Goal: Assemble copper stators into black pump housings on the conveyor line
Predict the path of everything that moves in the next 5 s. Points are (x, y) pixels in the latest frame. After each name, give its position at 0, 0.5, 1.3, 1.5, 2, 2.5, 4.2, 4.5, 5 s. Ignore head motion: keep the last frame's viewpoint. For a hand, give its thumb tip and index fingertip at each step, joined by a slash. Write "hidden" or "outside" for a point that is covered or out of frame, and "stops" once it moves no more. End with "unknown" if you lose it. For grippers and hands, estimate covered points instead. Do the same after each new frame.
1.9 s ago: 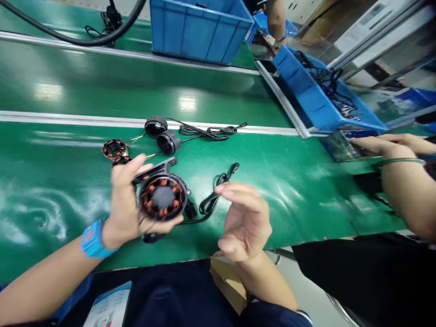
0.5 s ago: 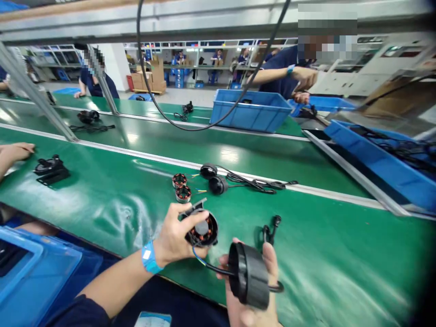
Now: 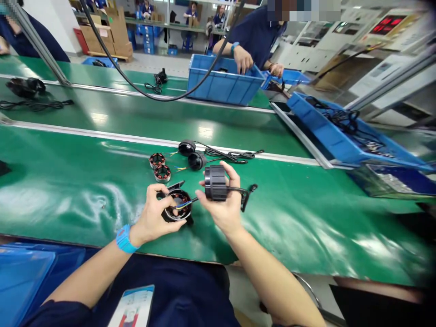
black pump housing: (177, 205) (175, 206) (171, 208) (171, 208) (186, 201) (181, 202) (336, 180) (336, 178) (332, 177)
black end cap with power cord: (215, 183) (188, 182) (177, 189) (176, 195) (183, 196) (177, 198) (358, 176) stops
left hand: (180, 219)/(174, 213) (177, 221)/(171, 214) (160, 211)/(168, 207) (158, 197)/(159, 174) (186, 209)/(188, 178) (181, 213)/(171, 202) (184, 210)/(186, 197) (184, 209)/(187, 197) (168, 183)/(168, 178)
right hand: (195, 191)/(218, 164) (186, 199)/(179, 168) (180, 213)/(171, 178) (179, 220)/(169, 184) (178, 220)/(179, 176) (200, 184)/(203, 192) (364, 179)/(377, 199) (362, 177)/(398, 204) (209, 175)/(207, 160)

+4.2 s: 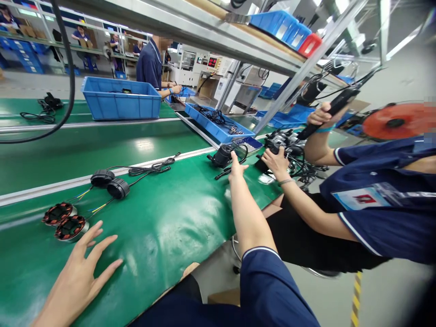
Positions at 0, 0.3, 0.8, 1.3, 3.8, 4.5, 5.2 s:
black pump housing: (221, 159) (220, 158) (187, 174) stops
black end cap with power cord: (228, 153) (226, 153) (207, 161) stops
black pump housing: hidden hidden hidden hidden hidden (52, 270) (97, 246)
copper-wound stator: (72, 228) (72, 228) (74, 226) (69, 234) (73, 240) (109, 239) (95, 245)
black end cap with power cord: (119, 188) (119, 188) (119, 188) (125, 222) (97, 307) stops
left hand: (115, 257)/(114, 238) (114, 256)/(114, 239) (81, 237)/(81, 229) (62, 246)/(76, 245) unknown
right hand: (232, 153)/(242, 162) (230, 152)/(248, 161) (137, 197)/(130, 183) (142, 225)/(144, 228) (94, 242)/(71, 241) (115, 248)/(95, 236) (96, 262)/(88, 228)

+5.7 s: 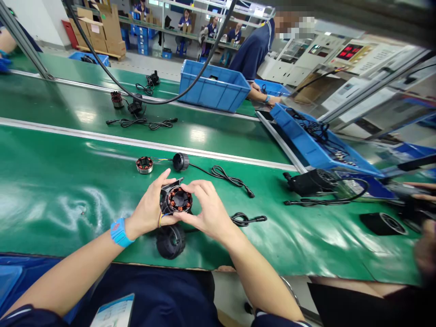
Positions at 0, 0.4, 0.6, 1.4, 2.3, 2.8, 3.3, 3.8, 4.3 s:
black pump housing: (176, 201) (177, 202) (179, 204) (164, 181) (172, 214) (167, 222) (161, 226) (178, 215) (207, 210)
copper-wound stator: (178, 200) (178, 200) (180, 204) (164, 182) (172, 213) hidden hidden hidden hidden
black end cap with power cord: (171, 241) (171, 241) (169, 257) (159, 239) (200, 197) (177, 203) (168, 211) (173, 212) (215, 200)
left hand: (183, 219)/(168, 171) (182, 220)/(168, 172) (185, 234)/(167, 169) (179, 196)/(157, 169) (180, 224)/(168, 216) (166, 229)/(163, 220) (152, 225)/(152, 203) (178, 222)/(185, 189) (176, 214)/(177, 185)
right hand: (173, 214)/(180, 188) (171, 227)/(180, 183) (167, 221)/(185, 184) (159, 277)/(157, 264) (187, 197)/(218, 166) (169, 215)/(172, 188) (167, 236)/(168, 191) (174, 232)/(174, 182) (221, 207)/(223, 186)

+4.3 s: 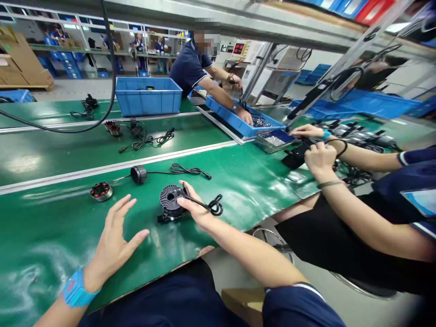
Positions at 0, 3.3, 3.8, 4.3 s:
copper-wound stator: (102, 192) (102, 192) (102, 192) (107, 202)

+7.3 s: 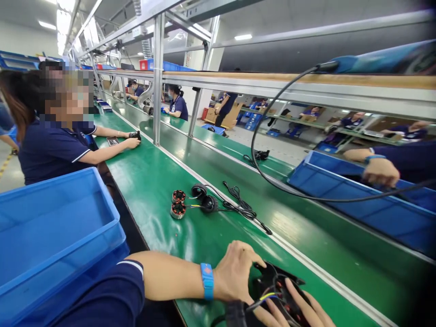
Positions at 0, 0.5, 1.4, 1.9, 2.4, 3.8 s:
black pump housing: (278, 292) (268, 284) (262, 271) (254, 278) (257, 288) (257, 300)
copper-wound stator: hidden (266, 282) (253, 266) (246, 277) (250, 284) hidden
black end cap with power cord: (235, 316) (235, 316) outside outside (374, 302) (321, 304)
left hand: outside/(261, 267) outside/(272, 260) (276, 294)/(257, 281) (260, 302)/(254, 290) (264, 312)/(252, 289) (239, 287)/(247, 287)

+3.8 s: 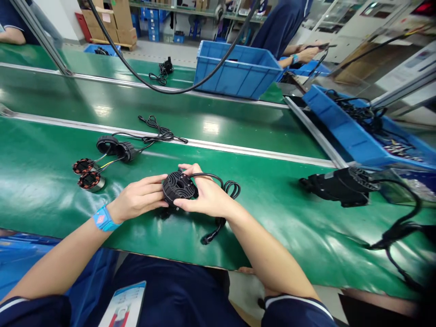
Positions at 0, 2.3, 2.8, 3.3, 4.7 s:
black pump housing: (174, 203) (183, 182) (181, 191) hidden hidden
left hand: (162, 204)/(167, 200) (183, 193)/(173, 188) (178, 204)/(168, 190) (186, 216)/(190, 202) (187, 215)/(191, 207)

